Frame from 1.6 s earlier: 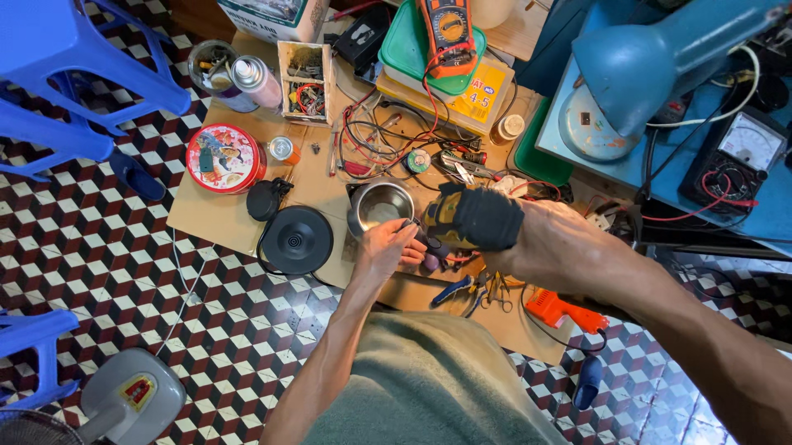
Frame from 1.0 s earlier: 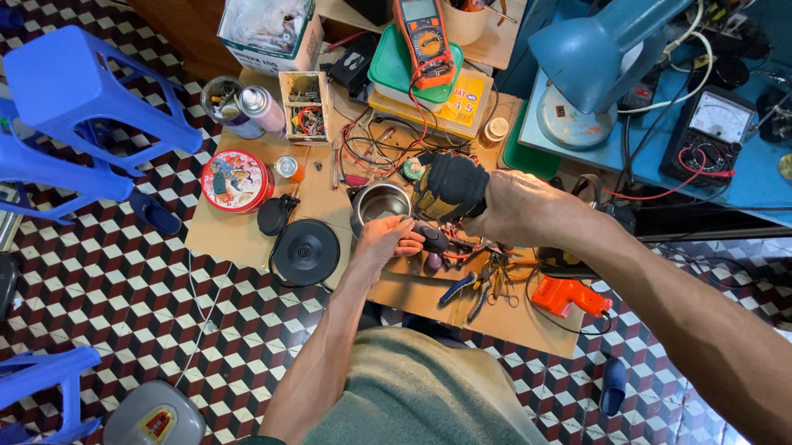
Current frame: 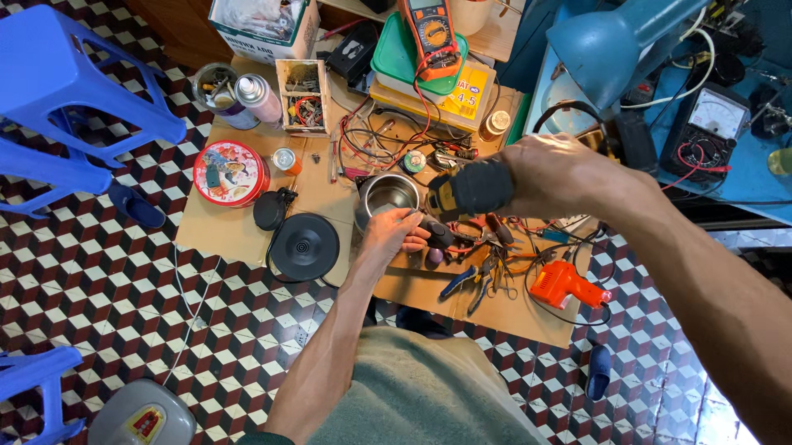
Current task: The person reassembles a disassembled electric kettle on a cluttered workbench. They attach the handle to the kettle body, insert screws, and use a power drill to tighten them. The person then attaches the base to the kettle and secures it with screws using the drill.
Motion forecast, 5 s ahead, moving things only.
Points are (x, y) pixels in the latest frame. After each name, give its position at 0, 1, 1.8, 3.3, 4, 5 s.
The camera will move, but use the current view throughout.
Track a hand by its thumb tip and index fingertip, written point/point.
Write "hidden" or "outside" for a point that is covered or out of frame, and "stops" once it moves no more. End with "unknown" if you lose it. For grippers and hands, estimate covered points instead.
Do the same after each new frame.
yellow and black cordless drill: (476, 189) (508, 376) (511, 396) (464, 316) (469, 223) (475, 219)
left hand: (418, 214)/(421, 213) (401, 260)/(414, 263) (414, 259)/(426, 265) (414, 235)/(424, 237) (412, 218)/(420, 214) (419, 206)/(419, 225)
right hand: (493, 211)/(490, 187) (469, 393)/(481, 376) (473, 412)/(479, 389) (445, 345)/(458, 329) (443, 257)/(455, 236) (457, 256)/(469, 237)

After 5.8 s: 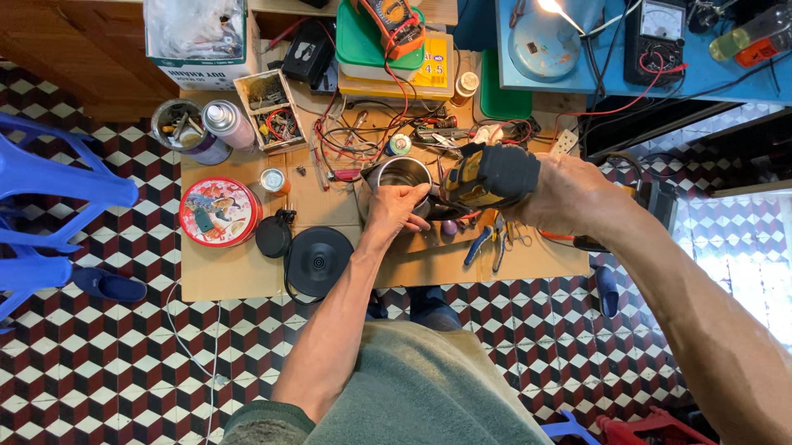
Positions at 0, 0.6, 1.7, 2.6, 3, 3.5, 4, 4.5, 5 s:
yellow and black cordless drill: (493, 178) (484, 165) (538, 181) (520, 188) stops
steel electric kettle with black handle: (398, 189) (399, 190) (401, 191) (384, 203) (367, 205) (379, 204) (353, 193) (383, 193) (394, 185)
left hand: (426, 184)/(423, 207) (420, 186)/(420, 207) (461, 204)/(420, 206) (405, 224)/(383, 219) (216, 237)/(212, 239) (214, 226)/(207, 224) (245, 226)/(242, 228) (392, 190)/(388, 179) (408, 192)/(405, 185)
right hand: (503, 209)/(511, 188) (501, 203)/(503, 176) (528, 189)/(521, 185) (496, 207)/(502, 182) (439, 232)/(437, 205) (446, 231)/(448, 215) (385, 199)/(390, 173) (402, 216)/(405, 187) (412, 218)/(419, 190)

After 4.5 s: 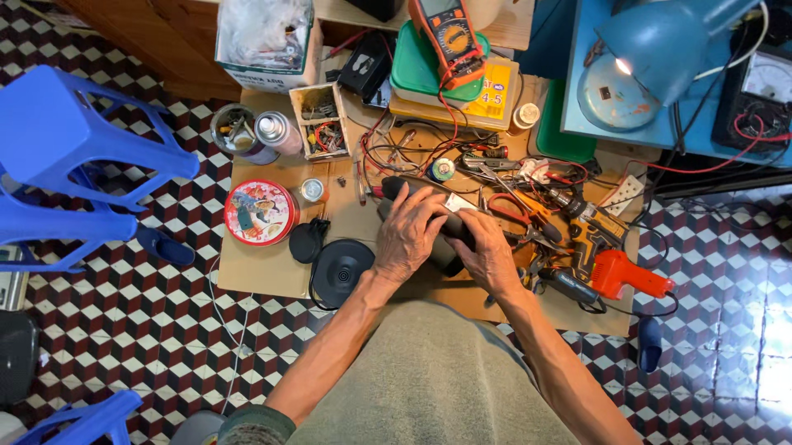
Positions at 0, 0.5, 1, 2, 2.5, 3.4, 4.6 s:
steel electric kettle with black handle: (433, 226) (447, 216) (459, 213) (452, 212) (448, 212) (448, 222) (434, 234)
left hand: (444, 220)/(442, 208) (461, 223)/(459, 214) (472, 226)/(469, 217) (471, 225)/(466, 218) (470, 223)/(464, 217) (464, 242)/(477, 219) (460, 247)/(460, 221)
right hand: (451, 242)/(459, 213) (462, 243)/(474, 216) (481, 238)/(489, 218) (480, 225)/(472, 218) (480, 225)/(472, 217) (489, 240)/(487, 234) (477, 233)/(475, 234)

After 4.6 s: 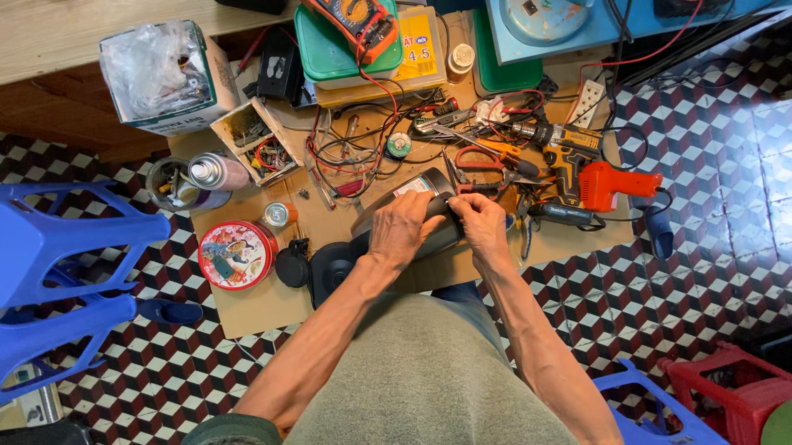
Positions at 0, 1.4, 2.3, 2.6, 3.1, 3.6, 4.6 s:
yellow and black cordless drill: (568, 147) (568, 147) (587, 135) (588, 136) (716, 177) (596, 216) (568, 225)
steel electric kettle with black handle: (408, 219) (417, 216) (437, 215) (425, 219) (412, 233) stops
orange soldering gun: (610, 184) (602, 172) (596, 176) stops
left hand: (439, 222)/(431, 197) (446, 224)/(434, 191) (460, 191)/(441, 212) (434, 190)/(427, 211) (448, 223)/(434, 200) stops
right hand: (454, 201)/(453, 202) (582, 170)/(593, 175) (542, 169)/(553, 175) (554, 165)/(557, 165) (649, 192)/(642, 157) (589, 213)/(579, 184) (572, 219)/(563, 191)

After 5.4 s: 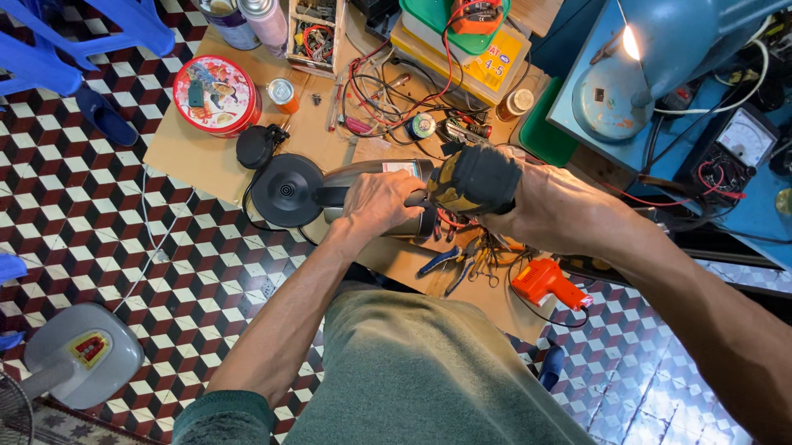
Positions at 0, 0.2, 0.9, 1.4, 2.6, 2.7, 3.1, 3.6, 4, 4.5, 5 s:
yellow and black cordless drill: (476, 182) (471, 178) (453, 178) (454, 177) (451, 195) (450, 196) (453, 199) (453, 222) (551, 198) (525, 229) (513, 226)
steel electric kettle with black handle: (381, 198) (379, 198) (380, 201) (375, 196) (375, 193) (375, 191) (376, 189) (379, 190) (373, 196) (381, 203) (414, 189)
left hand: (421, 212)/(421, 187) (420, 212)/(418, 187) (419, 212)/(403, 195) (418, 210)/(403, 193) (413, 215)/(400, 200) (413, 215)/(399, 199) (413, 216)/(399, 197) (407, 221)/(421, 192) (400, 232)/(411, 200) (338, 215)/(319, 211) (401, 203)/(394, 194)
right hand: (471, 217)/(478, 185) (475, 221)/(480, 189) (473, 219)/(459, 153) (469, 211)/(469, 171) (461, 219)/(445, 161) (466, 222)/(448, 160) (467, 218)/(452, 172) (464, 228)/(464, 192) (525, 223)/(539, 196) (510, 231)/(503, 235) (507, 250)/(511, 238)

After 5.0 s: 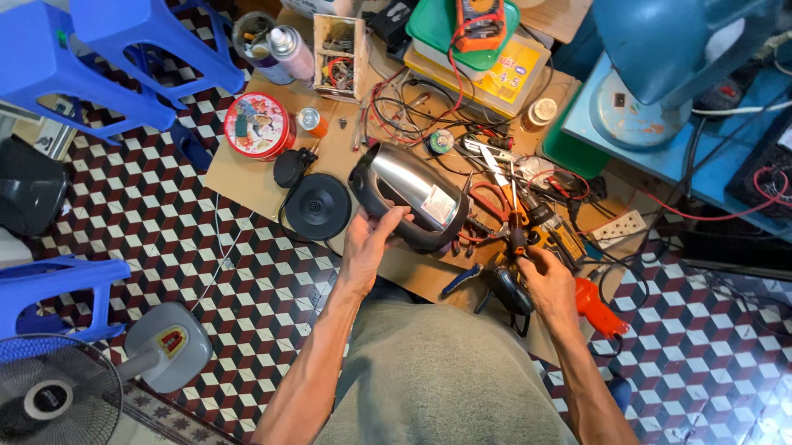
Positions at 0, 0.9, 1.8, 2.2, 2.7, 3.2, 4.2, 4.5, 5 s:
steel electric kettle with black handle: (408, 198) (409, 193) (400, 186) (396, 194) (396, 192) (392, 195) (406, 182) stops
small round black kettle lid: (288, 168) (288, 168) (288, 168) (288, 168) (288, 168) (288, 168) (284, 157) (291, 152) (317, 165)
left hand: (393, 211)/(392, 203) (330, 234)/(341, 233) (382, 223)/(392, 239) (381, 231)/(392, 243) (382, 238)/(388, 239) (380, 235)/(383, 249) (293, 177)/(275, 142) (297, 156)/(285, 134) (317, 159)/(316, 166)
right hand: (522, 260)/(530, 248) (467, 207)/(478, 182) (428, 244)/(428, 237) (437, 253)/(437, 247) (443, 258)/(441, 254) (436, 259)/(435, 252) (432, 267)/(440, 266) (396, 274)/(404, 273) (388, 267)/(395, 264)

